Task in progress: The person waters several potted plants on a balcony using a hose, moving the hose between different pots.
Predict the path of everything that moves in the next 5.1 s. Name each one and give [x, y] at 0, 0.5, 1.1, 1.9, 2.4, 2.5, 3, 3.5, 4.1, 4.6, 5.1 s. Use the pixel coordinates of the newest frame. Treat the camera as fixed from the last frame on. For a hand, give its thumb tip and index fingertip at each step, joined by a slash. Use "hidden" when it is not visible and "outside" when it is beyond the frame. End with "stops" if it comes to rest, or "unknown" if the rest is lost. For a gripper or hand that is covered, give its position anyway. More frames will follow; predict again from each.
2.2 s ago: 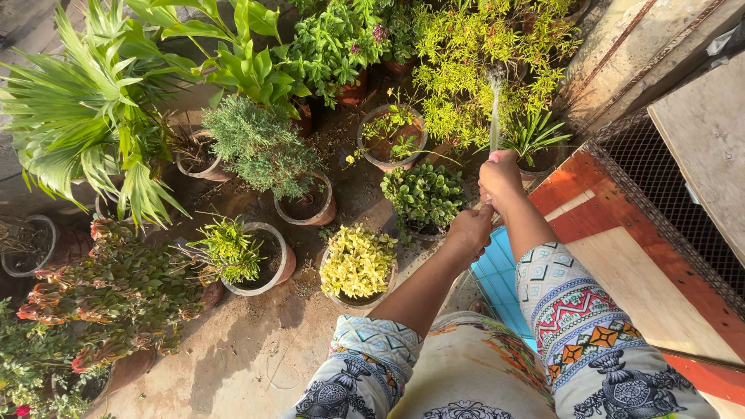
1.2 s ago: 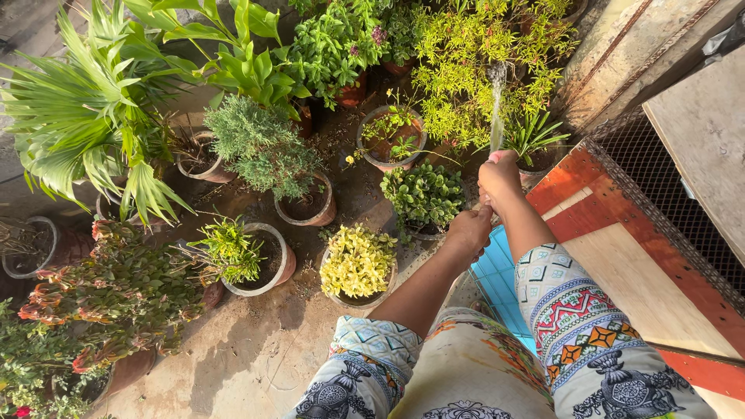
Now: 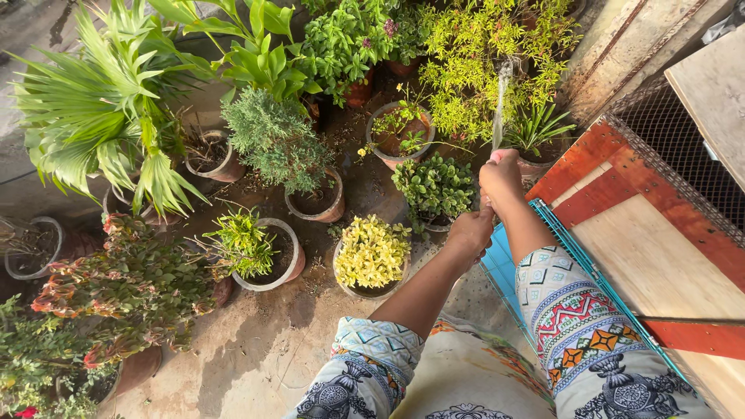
pink garden hose: [485, 206] [484, 236] [478, 248] [421, 257] [425, 252] [427, 251] [433, 243] [446, 267] [448, 274] [442, 275] [441, 276]
left hand: [490, 201]/[491, 234] [491, 233]/[492, 265] [483, 245]/[482, 280] [420, 255]/[420, 285] [425, 248]/[423, 283] [428, 246]/[426, 280] [432, 241]/[432, 274] [447, 262]/[443, 294] [451, 268]/[444, 299] [444, 272]/[439, 300] [443, 271]/[435, 303]
right hand: [490, 160]/[496, 155] [489, 185]/[493, 179] [483, 199]/[491, 192] [435, 209]/[443, 203] [436, 205]/[444, 199] [439, 202]/[445, 197] [446, 197]/[452, 191] [461, 234]/[473, 222] [465, 240]/[479, 230] [457, 242]/[471, 231] [459, 242]/[472, 233]

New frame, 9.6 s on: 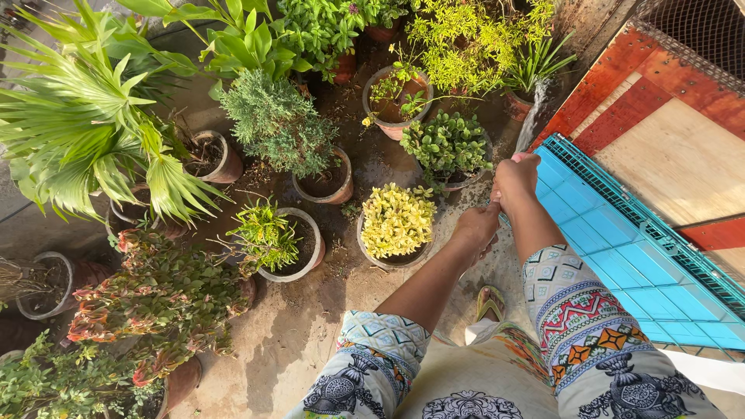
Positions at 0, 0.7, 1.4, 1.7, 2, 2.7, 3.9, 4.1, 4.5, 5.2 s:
pink garden hose: [496, 204] [495, 203] [495, 204] [496, 204] [496, 205] [496, 205] [500, 205] [502, 204] [511, 193] [520, 149]
left hand: [499, 193]/[498, 229] [499, 197]/[499, 229] [498, 198]/[498, 229] [499, 194]/[497, 229] [499, 196]/[498, 229] [500, 195]/[497, 231] [502, 200]/[502, 231] [506, 197]/[507, 229] [516, 183]/[519, 215] [527, 136]/[533, 169]
right hand: [506, 170]/[517, 159] [509, 162]/[518, 155] [511, 162]/[521, 157] [512, 163]/[522, 156] [512, 163]/[521, 157] [512, 164]/[521, 159] [511, 166]/[520, 158] [513, 166]/[522, 159] [518, 155]/[527, 145] [515, 109]/[518, 104]

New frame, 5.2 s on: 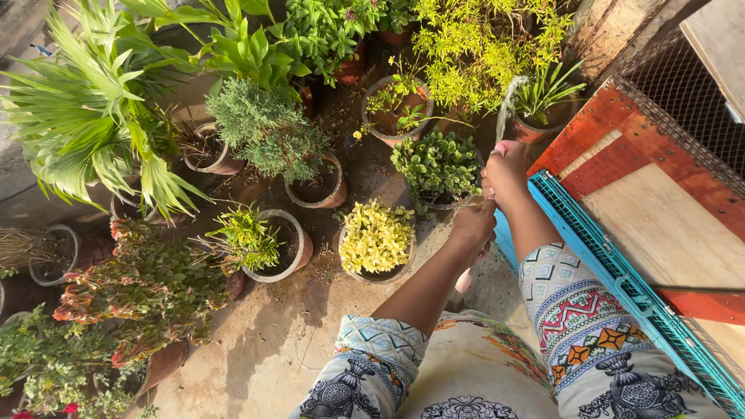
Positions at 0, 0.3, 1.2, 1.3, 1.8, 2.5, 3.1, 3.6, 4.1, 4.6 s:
pink garden hose: [489, 198] [487, 164] [498, 149] [499, 148] [500, 145] [501, 146] [500, 146] [500, 149] [504, 154] [511, 170]
left hand: [492, 190]/[495, 225] [491, 159]/[491, 194] [501, 140]/[509, 174] [503, 137]/[509, 172] [505, 136]/[511, 171] [505, 138]/[512, 171] [504, 138]/[511, 170] [504, 141]/[513, 171] [509, 147]/[518, 178] [516, 163]/[526, 190]
right hand: [494, 152]/[499, 147] [492, 113]/[497, 110] [498, 101]/[501, 97] [498, 105]/[501, 96] [500, 102]/[504, 92] [501, 103]/[506, 94] [501, 104]/[505, 94] [500, 108]/[505, 97] [503, 111]/[508, 103] [502, 125]/[506, 117]

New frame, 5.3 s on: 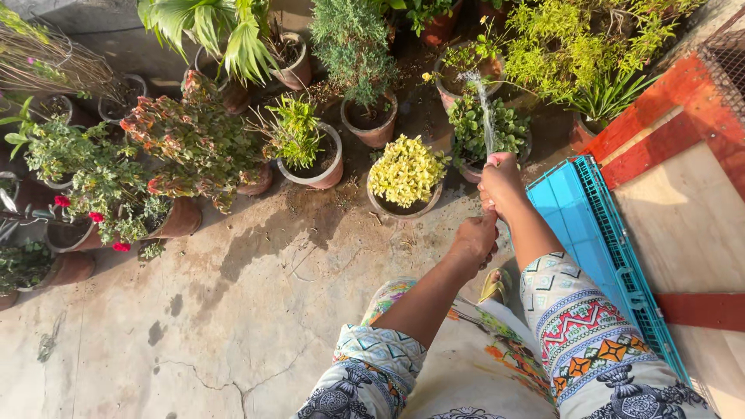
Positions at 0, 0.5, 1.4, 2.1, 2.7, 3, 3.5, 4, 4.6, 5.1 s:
pink garden hose: [490, 212] [463, 292] [454, 338] [447, 339] [452, 332] [458, 338] [462, 343] [468, 346] [466, 343] [470, 355]
left hand: [493, 208]/[496, 237] [463, 294]/[466, 325] [453, 343]/[454, 380] [444, 347]/[441, 383] [450, 345]/[450, 378] [456, 347]/[455, 379] [461, 356]/[458, 389] [466, 358]/[463, 395] [459, 360]/[456, 395] [466, 372]/[462, 407]
right hand: [488, 160]/[490, 160] [462, 253]/[471, 241] [454, 294]/[459, 273] [452, 288]/[459, 273] [454, 276]/[460, 264] [457, 286]/[465, 272] [462, 290]/[467, 276] [476, 293]/[483, 275] [470, 284]/[474, 272] [475, 299]/[477, 285]

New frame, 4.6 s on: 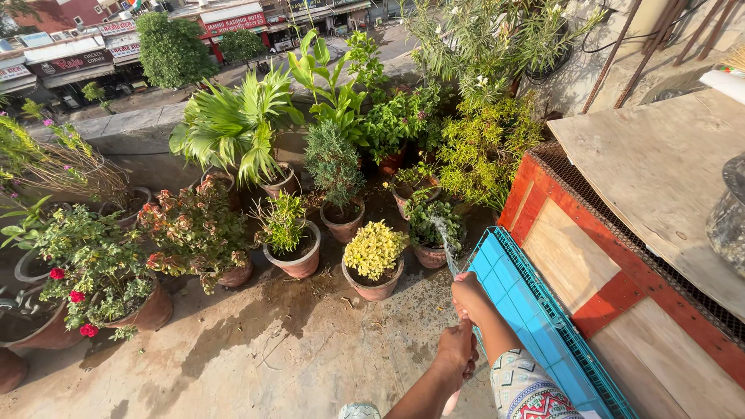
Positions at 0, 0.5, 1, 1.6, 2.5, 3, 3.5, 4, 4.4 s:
pink garden hose: [466, 321] [471, 333] [468, 330] [458, 319] [437, 317] [440, 317] [444, 324] stops
left hand: [465, 314]/[469, 342] [472, 325]/[476, 354] [471, 324]/[474, 351] [460, 313]/[463, 340] [443, 310]/[446, 337] [445, 308]/[448, 335] [450, 318]/[454, 343] stops
right hand: [457, 287]/[457, 280] [463, 300]/[462, 293] [463, 299]/[465, 290] [452, 286]/[454, 275] [430, 283]/[437, 277] [433, 284]/[438, 276] [433, 292]/[439, 283] stops

